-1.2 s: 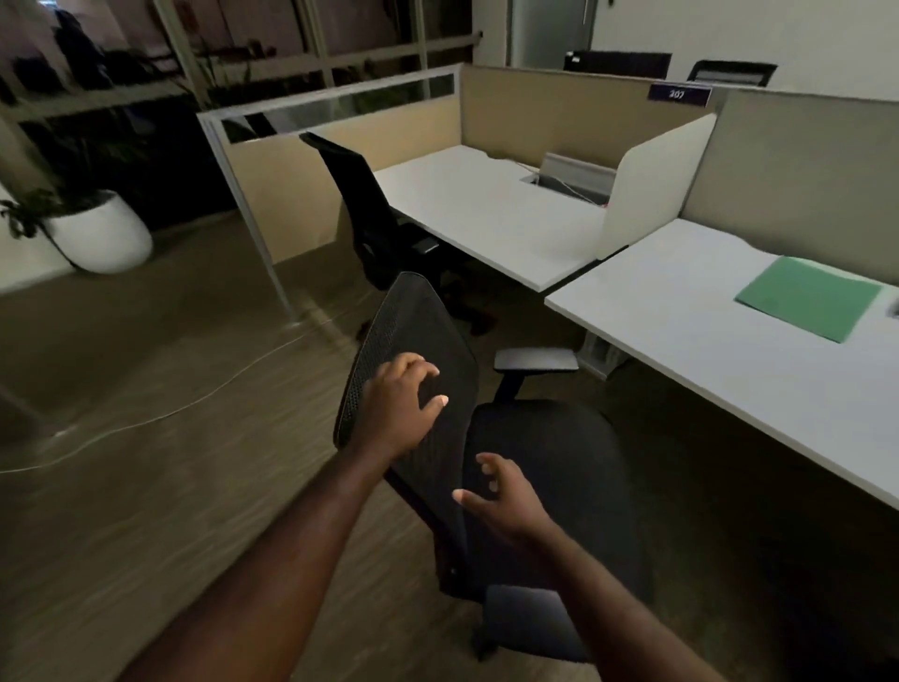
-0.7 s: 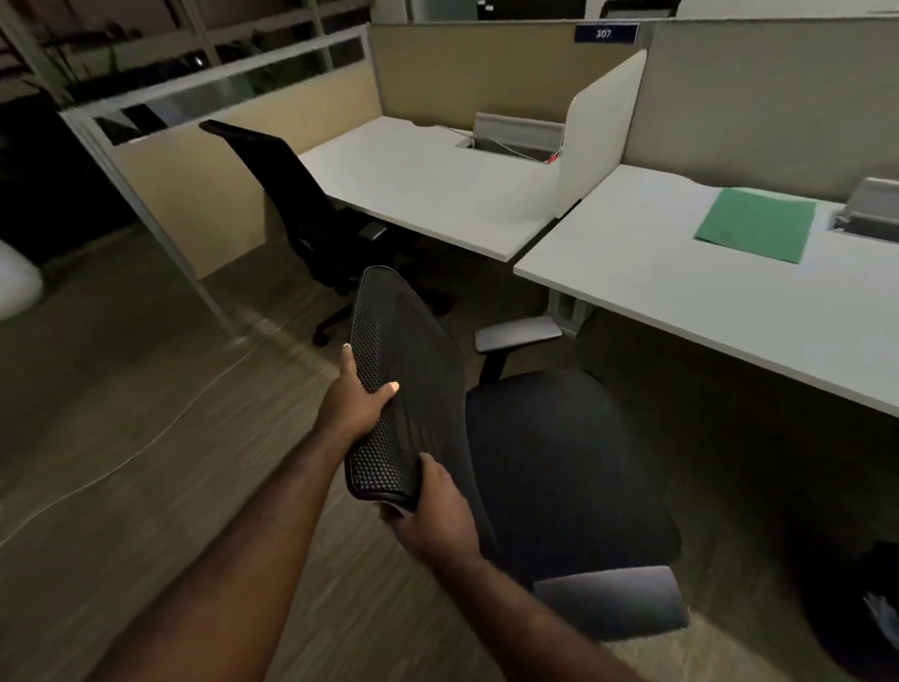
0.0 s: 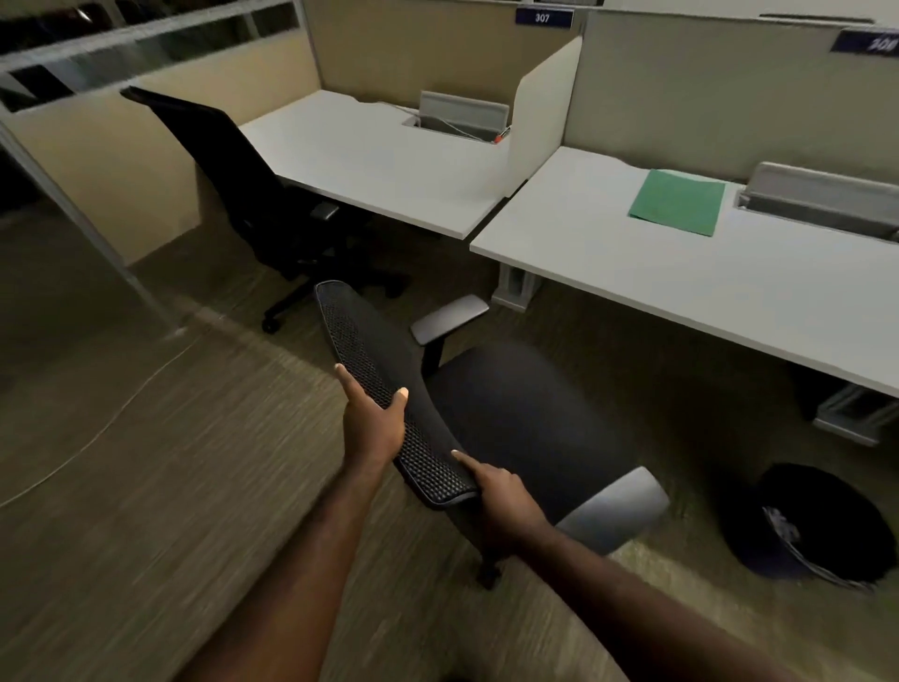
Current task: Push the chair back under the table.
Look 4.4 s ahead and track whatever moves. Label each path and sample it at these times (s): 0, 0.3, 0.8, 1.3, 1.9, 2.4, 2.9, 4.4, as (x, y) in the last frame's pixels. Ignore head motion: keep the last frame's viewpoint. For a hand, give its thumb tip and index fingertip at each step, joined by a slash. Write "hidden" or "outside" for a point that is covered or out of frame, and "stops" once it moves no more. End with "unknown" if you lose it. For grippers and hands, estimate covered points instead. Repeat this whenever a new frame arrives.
black mesh-back office chair: (475, 436) (484, 440) (509, 445) (506, 428) (568, 371) (648, 329) (696, 321) (723, 299)
left hand: (401, 389)/(335, 366) (399, 385)/(346, 357) (431, 399)/(420, 406) (453, 385)/(442, 394) (531, 333)/(516, 343) (625, 296)/(611, 308) (693, 274)/(682, 283) (735, 239)/(717, 253)
right hand: (457, 496)/(452, 446) (507, 528)/(492, 470) (463, 476)/(493, 442) (485, 448)/(529, 455) (559, 383)/(598, 396) (665, 333)/(691, 340) (741, 304)/(758, 308) (778, 268)/(799, 271)

